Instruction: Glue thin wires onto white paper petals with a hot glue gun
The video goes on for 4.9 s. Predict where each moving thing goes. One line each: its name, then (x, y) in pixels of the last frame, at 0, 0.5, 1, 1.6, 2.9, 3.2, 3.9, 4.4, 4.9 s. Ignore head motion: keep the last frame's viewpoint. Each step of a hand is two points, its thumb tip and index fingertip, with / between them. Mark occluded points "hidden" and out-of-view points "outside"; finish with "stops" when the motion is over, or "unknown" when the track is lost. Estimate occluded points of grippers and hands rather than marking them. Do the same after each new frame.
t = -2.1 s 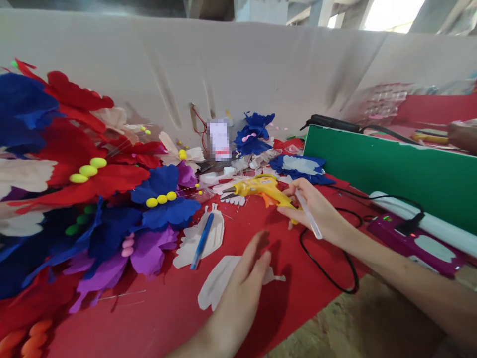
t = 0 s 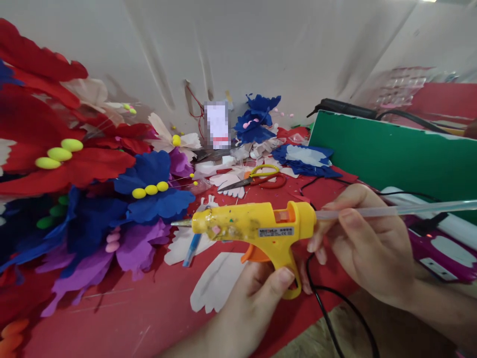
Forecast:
yellow hot glue gun: (262, 229) (258, 224) (242, 217) (288, 179) (295, 184) stops
translucent glue stick: (391, 210) (380, 197) (305, 193) (318, 151) hidden hidden hidden hidden hidden
white paper butterfly cutout: (224, 278) (224, 278) (224, 278) (224, 278) (224, 278) (224, 278) (224, 278) (224, 278) (230, 288)
left hand: (295, 262)/(326, 289) (287, 252)/(313, 276) unknown
right hand: (340, 209)/(334, 219) (327, 203)/(323, 214) (260, 237)/(254, 230) (290, 176)/(290, 186) (244, 168)/(240, 172) (243, 173)/(246, 178) (250, 170)/(250, 173) (257, 168)/(258, 167) (250, 149)/(258, 153)

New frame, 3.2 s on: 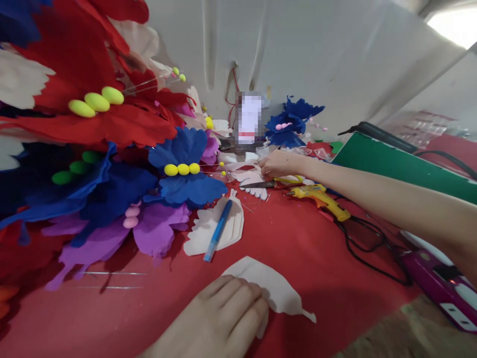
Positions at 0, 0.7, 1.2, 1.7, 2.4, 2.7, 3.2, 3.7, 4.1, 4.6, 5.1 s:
white paper butterfly cutout: (264, 283) (264, 283) (264, 283) (268, 292) (253, 339) (256, 337) (255, 342) stops
thin metal wire: hidden hidden hidden hidden (270, 279) (268, 278) (269, 283) (269, 285) (269, 287) (270, 294) (270, 297)
right hand: (268, 174)/(268, 179) (276, 172)/(274, 175) (282, 172)/(282, 171) (294, 152)/(300, 157) (294, 263)/(278, 268) (291, 266)/(276, 269) (296, 274)/(277, 274) (294, 273)/(278, 274) (293, 274)/(281, 277) (296, 281)/(287, 289) (278, 290)/(275, 297)

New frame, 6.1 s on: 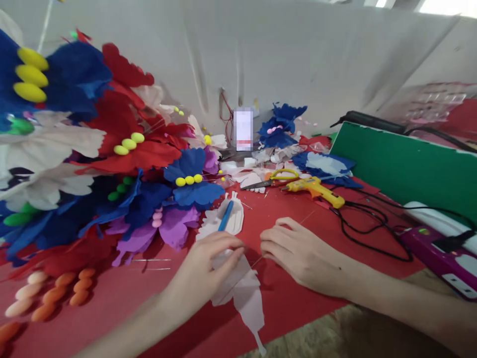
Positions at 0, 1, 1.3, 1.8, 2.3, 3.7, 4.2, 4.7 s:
white paper butterfly cutout: (243, 288) (231, 286) (224, 267) (243, 275) stops
thin metal wire: (261, 258) (206, 218) (207, 219) (222, 215) (222, 212) (205, 189) (237, 226) (239, 229)
scissors with yellow and red handles: (271, 183) (271, 183) (271, 183) (271, 182) (271, 180) (271, 220) (272, 232) (272, 243)
left hand: (239, 251)/(249, 258) (216, 203)/(215, 209) (218, 206)/(217, 213) (225, 213)/(224, 220) (224, 212)/(224, 218) (204, 199)/(206, 204) (233, 224)/(234, 233) (242, 226)/(239, 245)
right hand: (267, 252)/(264, 255) (236, 292)/(230, 271) (231, 286)/(224, 258) (277, 174)/(277, 174) (274, 176)/(276, 174) (256, 237)/(259, 249) unknown

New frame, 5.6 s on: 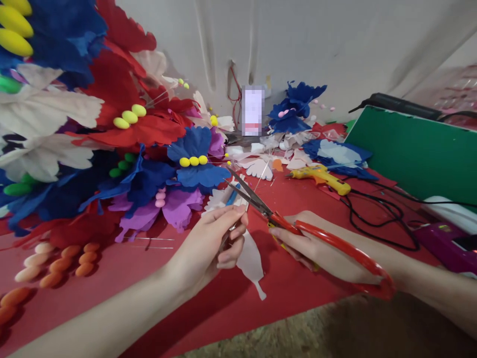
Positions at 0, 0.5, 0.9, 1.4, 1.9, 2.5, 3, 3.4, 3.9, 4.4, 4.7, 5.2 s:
thin metal wire: (247, 206) (247, 209) (249, 207) (247, 210) (249, 211) (275, 248) (276, 271) (278, 298) (280, 296) (274, 289) (275, 281) (262, 258)
scissors with yellow and red handles: (277, 220) (289, 176) (286, 151) (280, 157) stops
left hand: (244, 209)/(235, 235) (246, 208)/(241, 234) (249, 209)/(246, 231) (248, 212)/(249, 228) (256, 215)/(249, 228) (244, 294)/(256, 259) (251, 272)/(257, 272) (242, 243)/(240, 245) (232, 226)/(237, 232) (233, 238)/(236, 231) (240, 249)/(254, 248) (243, 249)/(251, 247)
right hand: (266, 240)/(298, 262) (278, 190)/(307, 201) (292, 154)/(294, 151) (287, 153)/(288, 151) (253, 213)/(245, 220) (287, 234)/(281, 237) (287, 250)/(280, 259) (289, 276)/(282, 286) (291, 274)/(283, 286) (286, 264)/(282, 273) (283, 259)/(277, 265) (257, 228)/(249, 230)

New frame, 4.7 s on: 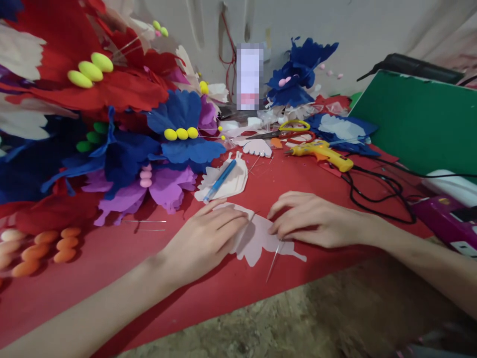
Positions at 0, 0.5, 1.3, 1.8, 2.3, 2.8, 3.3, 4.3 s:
thin metal wire: (274, 259) (261, 236) (261, 234) (258, 234) (255, 234) stops
left hand: (237, 228)/(251, 226) (240, 228)/(248, 226) (240, 232)/(249, 229) (241, 232)/(249, 228) (241, 231)/(250, 229) (244, 235)/(253, 219) (261, 265)/(260, 209) (260, 263)/(256, 215)
right hand: (283, 236)/(276, 242) (255, 207)/(247, 209) (263, 262)/(252, 207) (260, 262)/(247, 208) (259, 269)/(246, 204) (284, 242)/(266, 234) (285, 240)/(265, 238) (338, 157)/(333, 146)

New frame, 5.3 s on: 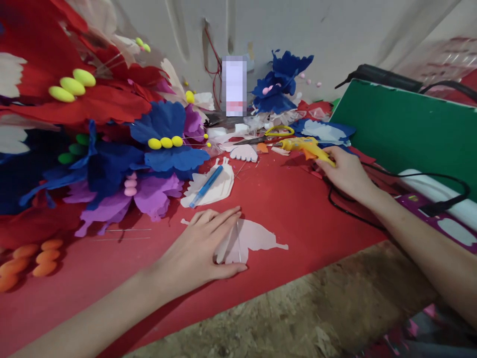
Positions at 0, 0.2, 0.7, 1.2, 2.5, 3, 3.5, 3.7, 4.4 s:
yellow hot glue gun: (308, 148) (305, 148) (305, 143) (274, 187) (270, 207) (271, 204) (273, 195) (275, 191) (278, 184)
translucent glue stick: (334, 140) (344, 126) (354, 117) (288, 150) (287, 156) (288, 157) (294, 155) (296, 153) (301, 149)
left hand: (245, 268)/(241, 214) (244, 269)/(240, 217) (243, 268)/(241, 220) (246, 274)/(241, 221) (249, 271)/(244, 223) (249, 271)/(245, 224) (247, 270)/(242, 216) (246, 267)/(240, 211) (247, 265)/(240, 211)
right hand: (317, 162)/(316, 156) (314, 165)/(316, 154) (310, 164)/(312, 151) (275, 216)/(282, 186) (278, 224)/(278, 205) (277, 221)/(281, 204) (281, 216)/(284, 190) (282, 211)/(286, 185) (280, 203)/(291, 177)

